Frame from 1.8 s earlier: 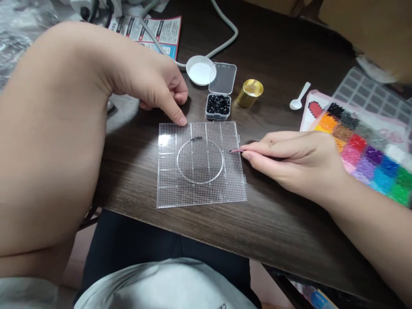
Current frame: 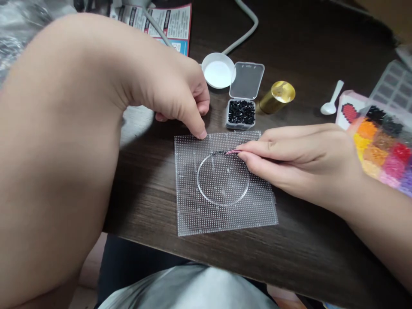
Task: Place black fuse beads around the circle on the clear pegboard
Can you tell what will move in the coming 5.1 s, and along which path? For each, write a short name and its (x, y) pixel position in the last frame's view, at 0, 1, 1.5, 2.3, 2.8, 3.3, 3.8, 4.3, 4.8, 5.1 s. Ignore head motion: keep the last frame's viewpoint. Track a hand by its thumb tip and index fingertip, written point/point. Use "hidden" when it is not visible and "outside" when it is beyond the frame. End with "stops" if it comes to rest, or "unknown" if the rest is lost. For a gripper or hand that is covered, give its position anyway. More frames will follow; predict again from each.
pink tweezers: (241, 151) (243, 151) (260, 123) (257, 120) (257, 127) (257, 120) (255, 119) (257, 118) (266, 115) (348, 72)
small white plastic spoon: (332, 100) (332, 100) (332, 100) (332, 100) (332, 100) (332, 100) (332, 100) (332, 100) (332, 100) (338, 93)
left hand: (202, 138)/(192, 111) (201, 136)/(184, 117) (206, 136)/(184, 117) (208, 125)/(199, 113) (212, 127)/(192, 131) (219, 137)/(210, 109) (218, 137)/(213, 111) (214, 124)/(225, 102) (225, 131)/(219, 96) (220, 131)/(215, 106)
right hand: (239, 153)/(230, 168) (241, 153)/(226, 161) (254, 130)/(244, 123) (253, 126)/(244, 118) (252, 133)/(242, 130) (254, 126)/(242, 119) (252, 126)/(237, 124) (255, 123)/(241, 119) (255, 116)/(248, 125) (320, 71)/(328, 114)

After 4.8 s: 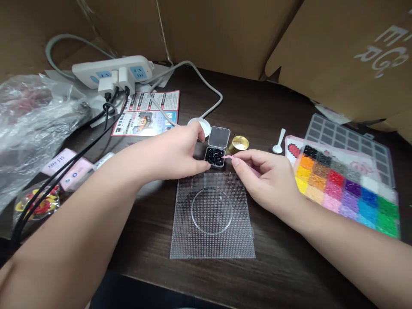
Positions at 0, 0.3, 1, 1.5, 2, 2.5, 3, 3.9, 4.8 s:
pink tweezers: (234, 159) (274, 134) (290, 122) (256, 145) (249, 145) (251, 143) (256, 140) (249, 187) (262, 179)
small white plastic spoon: (279, 142) (281, 139) (286, 130) (246, 141) (238, 144) (241, 143) (244, 144) (243, 184) (251, 174)
spoonful of black fuse beads: hidden hidden hidden hidden hidden (222, 154) (222, 154) (226, 195) (219, 203)
left hand: (207, 171)/(201, 145) (205, 169)/(200, 149) (198, 159)/(195, 165) (206, 160)/(193, 169) (211, 158)/(191, 167) (217, 154)/(192, 164) (217, 152)/(195, 163) (198, 150)/(190, 153) (198, 147)/(190, 153)
right hand: (226, 160)/(224, 165) (259, 133)/(272, 158) (275, 135)/(286, 145) (222, 144)/(230, 155) (218, 148)/(224, 157) (218, 143)/(229, 157) (210, 142)/(234, 158) (221, 188)/(245, 199) (226, 175)/(244, 188)

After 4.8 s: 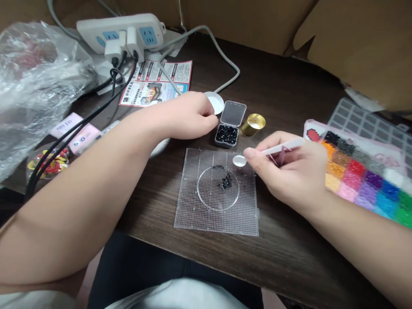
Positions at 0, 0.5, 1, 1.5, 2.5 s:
pink tweezers: (278, 157) (290, 136) (294, 147) (258, 174) (262, 185)
small white plastic spoon: (265, 152) (276, 139) (269, 146) stops
left hand: (208, 125)/(200, 129) (211, 125)/(198, 128) (209, 128)/(199, 128) (197, 142)/(186, 140) (183, 148)/(187, 144)
right hand: (237, 153)/(256, 167) (249, 131)/(271, 152) (260, 144)/(285, 144) (245, 177)/(257, 188) (260, 185)/(259, 193)

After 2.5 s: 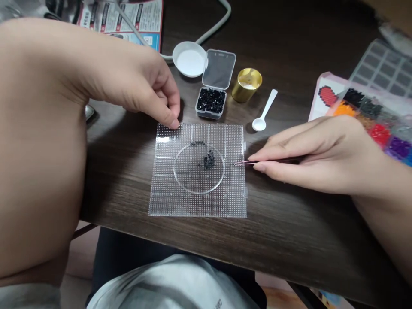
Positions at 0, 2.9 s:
pink tweezers: (252, 162) (236, 151)
right hand: (251, 162)/(248, 173) (234, 151)/(223, 165)

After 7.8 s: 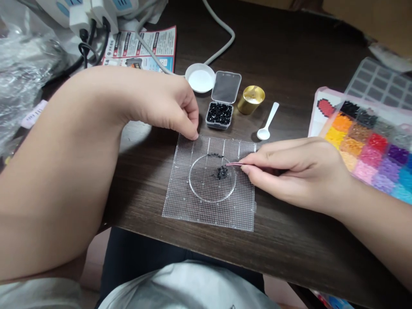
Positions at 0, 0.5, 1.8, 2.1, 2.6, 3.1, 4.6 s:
right hand: (244, 164)/(231, 176) (245, 164)/(231, 176) (243, 155)/(230, 165) (244, 156)/(230, 167) (244, 157)/(230, 169) (244, 166)/(231, 176) (244, 166)/(233, 178)

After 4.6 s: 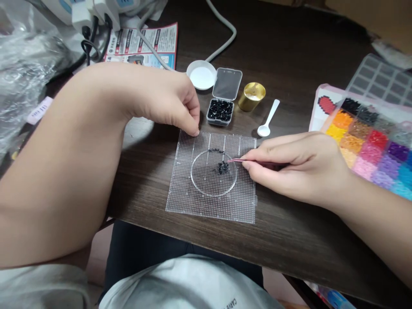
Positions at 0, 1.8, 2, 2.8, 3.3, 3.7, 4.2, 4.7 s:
pink tweezers: (243, 160) (245, 152) (245, 153) (245, 161) (244, 161) (244, 162) (241, 164) (244, 156)
right hand: (244, 161)/(233, 174) (246, 152)/(235, 163) (244, 153)/(234, 163) (244, 163)/(232, 172) (244, 162)/(236, 174) (244, 164)/(233, 174) (241, 165)/(233, 181) (246, 157)/(233, 168)

